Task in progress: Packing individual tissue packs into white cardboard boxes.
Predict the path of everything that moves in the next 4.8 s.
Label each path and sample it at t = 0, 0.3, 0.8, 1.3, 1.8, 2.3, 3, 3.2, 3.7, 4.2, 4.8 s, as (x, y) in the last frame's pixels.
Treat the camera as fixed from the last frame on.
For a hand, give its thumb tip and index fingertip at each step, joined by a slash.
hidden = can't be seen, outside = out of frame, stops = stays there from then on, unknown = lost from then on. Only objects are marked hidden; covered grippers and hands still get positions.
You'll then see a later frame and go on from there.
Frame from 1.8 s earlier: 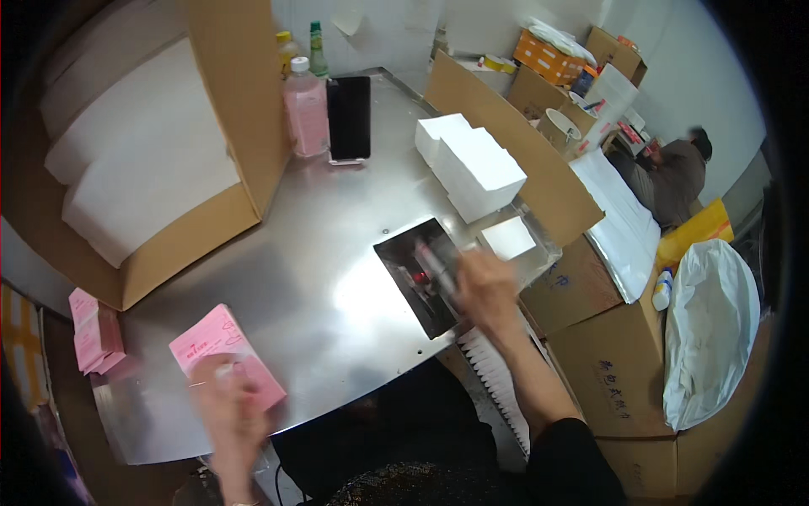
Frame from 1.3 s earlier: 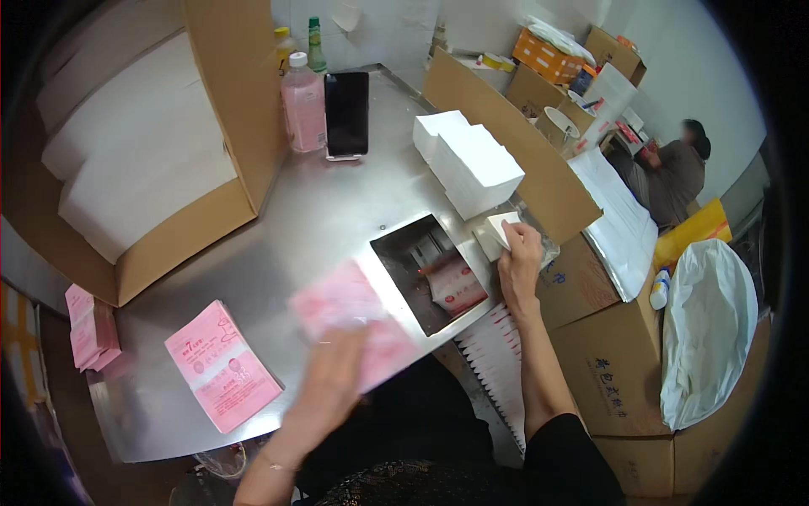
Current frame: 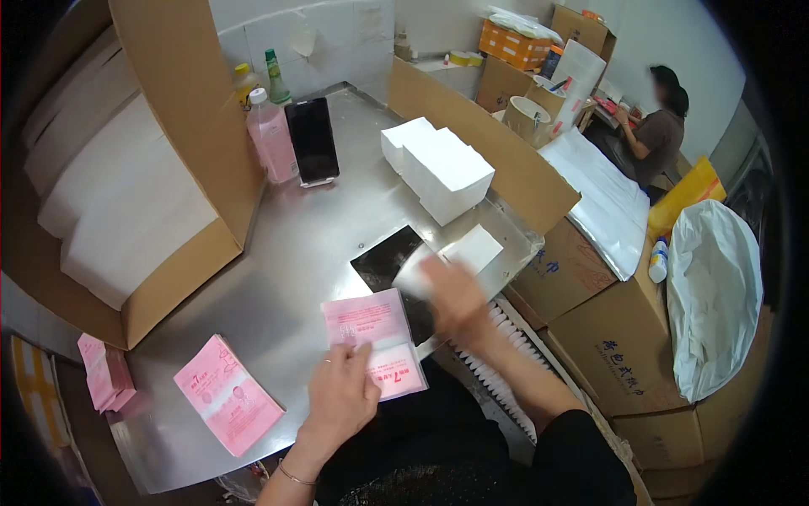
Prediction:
pink printed wrapper: (375, 343) (347, 314) (412, 289) (412, 289) hidden hidden hidden hidden hidden hidden hidden
pink printed wrapper: (229, 395) (229, 395) (229, 395) (214, 369) (200, 365) (347, 348) (342, 335) (346, 332) (359, 342) (366, 346) (404, 280)
folded white tissue: (473, 249) (473, 249) (469, 245) (470, 167) (459, 166) (360, 282) (336, 353) hidden hidden hidden hidden
folded white tissue: hidden hidden hidden hidden hidden hidden (465, 170) (464, 167) (464, 167) (428, 201) hidden
left hand: (369, 379)/(361, 350) (372, 380)/(359, 329) (277, 399)/(250, 368) (232, 395)/(218, 380) (220, 390)/(218, 385) (361, 380)/(346, 352) (368, 367)/(336, 339) (368, 366)/(339, 344) (373, 367)/(355, 346) (370, 376)/(360, 349) (335, 409)/(337, 382)
right hand: (433, 306)/(425, 286) (358, 323)/(351, 307) (454, 276)/(457, 263) (476, 179)/(472, 165) (447, 184)/(453, 179) (399, 309)/(382, 291) (453, 188)/(458, 180) (455, 186)/(457, 179) (456, 183)/(458, 182) (441, 229)/(430, 204) (413, 297)/(416, 295)

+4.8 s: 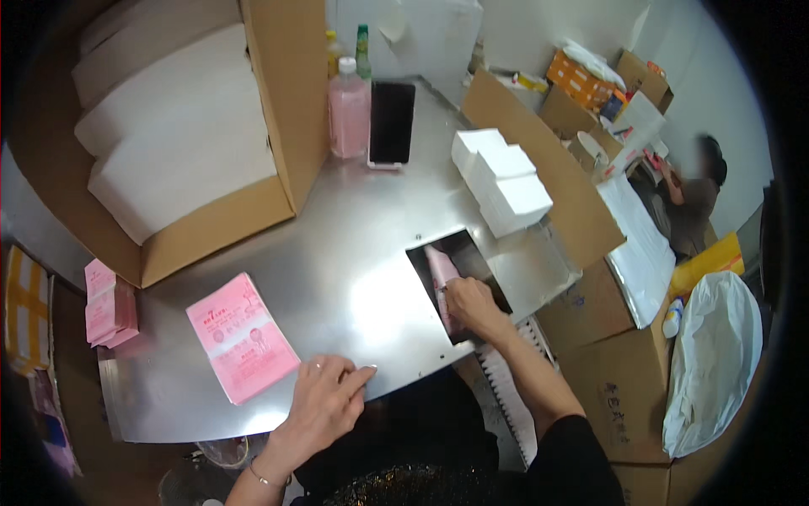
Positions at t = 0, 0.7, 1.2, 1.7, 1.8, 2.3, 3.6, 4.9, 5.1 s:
pink printed wrapper: (442, 281) (483, 303) hidden hidden hidden hidden hidden hidden hidden
pink printed wrapper: (243, 338) (228, 327) (366, 327) (385, 321) (377, 322) (391, 320) (469, 289) hidden hidden
pink printed wrapper: hidden hidden (243, 339) (243, 339) (243, 339) (243, 339) (233, 332) (382, 334) (390, 329)
stack of white tissues: (517, 204) (530, 232) (530, 241) stops
folded white tissue: hidden hidden (538, 224) (397, 332) (390, 359) (383, 333) hidden hidden hidden
left hand: (356, 393)/(367, 367) (242, 358)/(238, 347) (373, 351)/(368, 347) (389, 369)/(381, 339) (386, 371)/(369, 326) (404, 356)/(384, 318) (245, 368)/(238, 351) (410, 368)/(374, 325) (404, 370)/(378, 340)
right hand: (448, 299)/(450, 297) (512, 246)/(526, 230) (525, 238)/(525, 239) (430, 353)/(418, 334) (401, 371)/(389, 349) (511, 245)/(517, 233) (500, 259)/(502, 247) (516, 246)/(520, 243) (526, 249)/(525, 230)

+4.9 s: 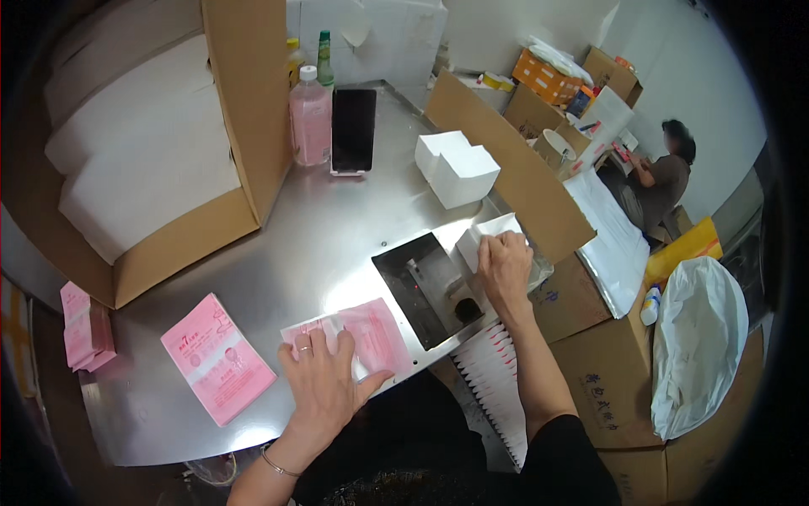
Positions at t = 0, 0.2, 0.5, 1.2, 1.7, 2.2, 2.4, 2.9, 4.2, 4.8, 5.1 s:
pink printed wrapper: (350, 343) (358, 337) (370, 347) (373, 345) (372, 345) (371, 348) (362, 335) (426, 283) hidden hidden hidden
pink printed wrapper: (219, 358) (219, 358) (219, 358) (219, 358) (219, 358) (219, 358) (219, 358) (219, 358) (347, 327) (361, 332) (370, 292)
folded white tissue: (497, 228) (498, 228) (450, 262) hidden hidden hidden hidden hidden hidden hidden hidden
folded white tissue: hidden hidden hidden (493, 223) (491, 225) (401, 293) hidden hidden hidden hidden hidden
folded white tissue: hidden hidden hidden hidden hidden hidden hidden hidden (490, 231) (374, 332) hidden
left hand: (382, 375)/(342, 334) (376, 377)/(347, 349) (358, 379)/(351, 344) (361, 379)/(361, 345) (361, 379)/(358, 348) (358, 382)/(355, 344) (356, 378)/(353, 327) (267, 396)/(263, 384) (363, 364)/(336, 330) (363, 377)/(356, 337) (348, 378)/(349, 328)
right hand: (481, 244)/(485, 242) (492, 247)/(489, 228) (484, 270)/(479, 242) (479, 240)/(480, 241) (485, 247)/(481, 237) (417, 326)/(406, 302) (362, 358)/(352, 345) (446, 282)/(447, 273) (470, 251)/(480, 240) (404, 354)/(390, 336) (377, 310)/(369, 293)

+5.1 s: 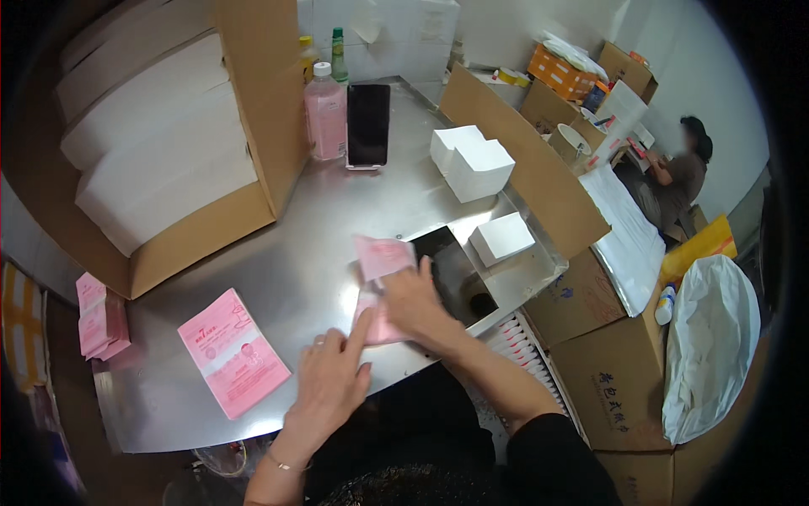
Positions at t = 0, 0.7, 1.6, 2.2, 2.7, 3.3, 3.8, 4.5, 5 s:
pink printed wrapper: (383, 286) (453, 282) hidden hidden hidden hidden hidden hidden hidden
pink printed wrapper: (234, 353) (256, 331) (369, 322) (380, 322) (425, 288) (459, 299) hidden hidden hidden
pink printed wrapper: hidden hidden (232, 354) (232, 354) (232, 354) (388, 331) (372, 335) (392, 334) (415, 283)
folded white tissue: hidden (499, 224) (361, 336) hidden hidden hidden hidden hidden hidden
folded white tissue: hidden hidden (501, 229) (376, 358) hidden hidden hidden hidden hidden
folded white tissue: hidden hidden hidden hidden (496, 239) (470, 245) (372, 341) hidden hidden
folded white tissue: hidden hidden hidden hidden hidden hidden (489, 241) (452, 261) hidden
left hand: (358, 371)/(360, 320) (283, 386)/(282, 358) (379, 357)/(363, 324) (375, 369)/(367, 321) (287, 400)/(288, 382) (374, 373)/(387, 342) (381, 362)/(365, 319) (392, 373)/(386, 341) (361, 385)/(367, 353)
right hand: (390, 304)/(381, 287) (491, 242)/(493, 234) (479, 246)/(484, 241) (385, 379)/(373, 366) (451, 293)/(448, 287) (472, 268)/(467, 247) (411, 317)/(410, 300) (468, 285)/(461, 266) (413, 287)/(413, 283)

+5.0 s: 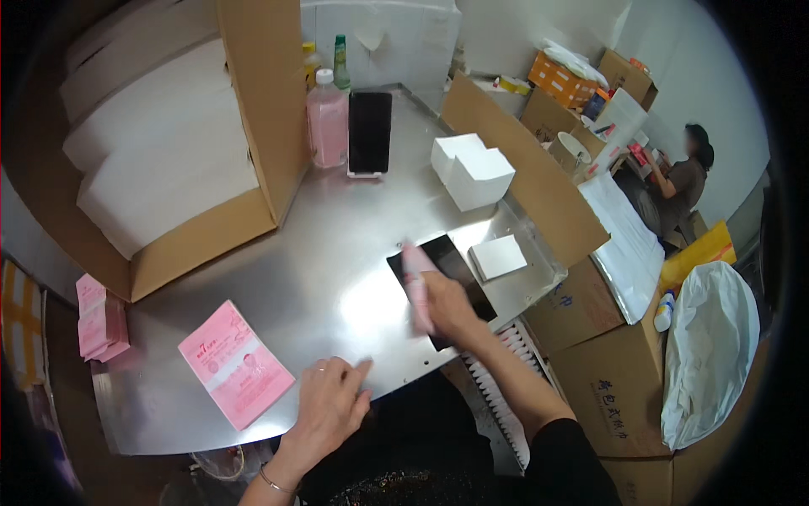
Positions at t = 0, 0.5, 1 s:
pink printed wrapper: (417, 288) (458, 283) hidden
pink printed wrapper: (236, 364) (234, 348) (376, 338)
left hand: (362, 390)/(368, 358) (239, 379)/(238, 364) (364, 353)/(362, 347)
right hand: (415, 292)/(415, 288) (485, 262)/(492, 262) (492, 255)/(492, 255)

